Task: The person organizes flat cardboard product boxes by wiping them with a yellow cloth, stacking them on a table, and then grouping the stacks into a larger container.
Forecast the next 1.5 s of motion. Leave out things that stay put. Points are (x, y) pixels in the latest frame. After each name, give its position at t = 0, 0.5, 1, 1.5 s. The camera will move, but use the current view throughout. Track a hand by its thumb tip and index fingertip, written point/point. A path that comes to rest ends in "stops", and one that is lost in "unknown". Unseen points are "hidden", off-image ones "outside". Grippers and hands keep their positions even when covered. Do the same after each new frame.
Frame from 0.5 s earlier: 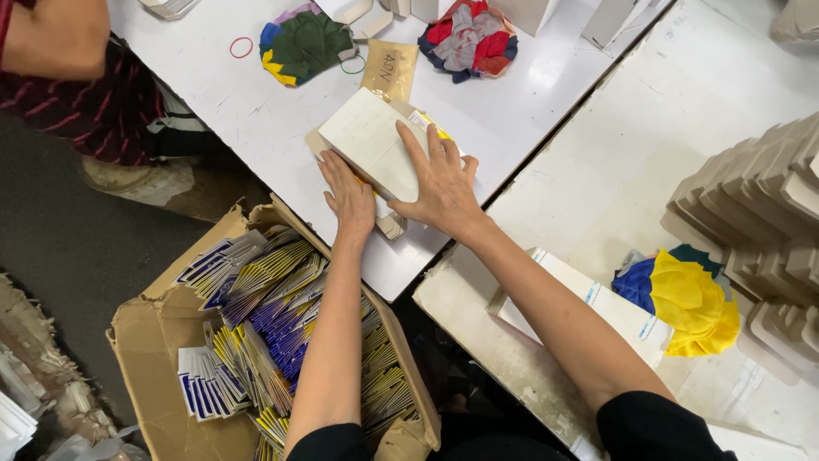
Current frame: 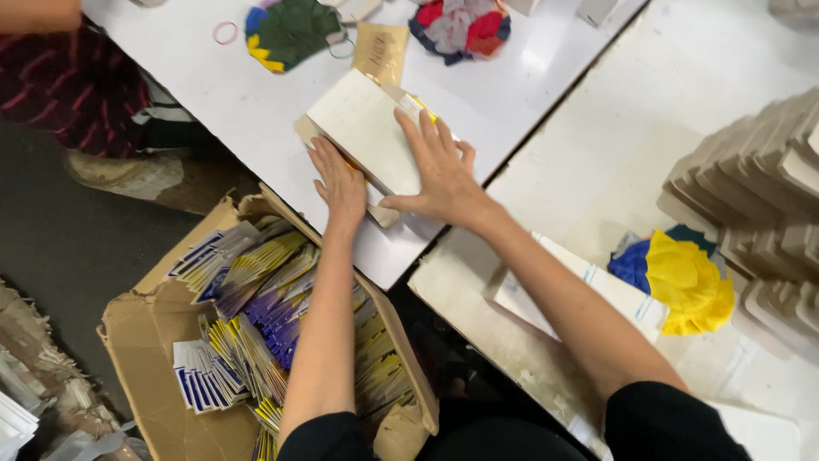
white box with blue-printed tape: (582, 297) (582, 297) (581, 298) (552, 248)
right hand: (389, 208)/(405, 112) (550, 326)/(579, 223) (545, 338)/(553, 247) (516, 281)/(544, 193)

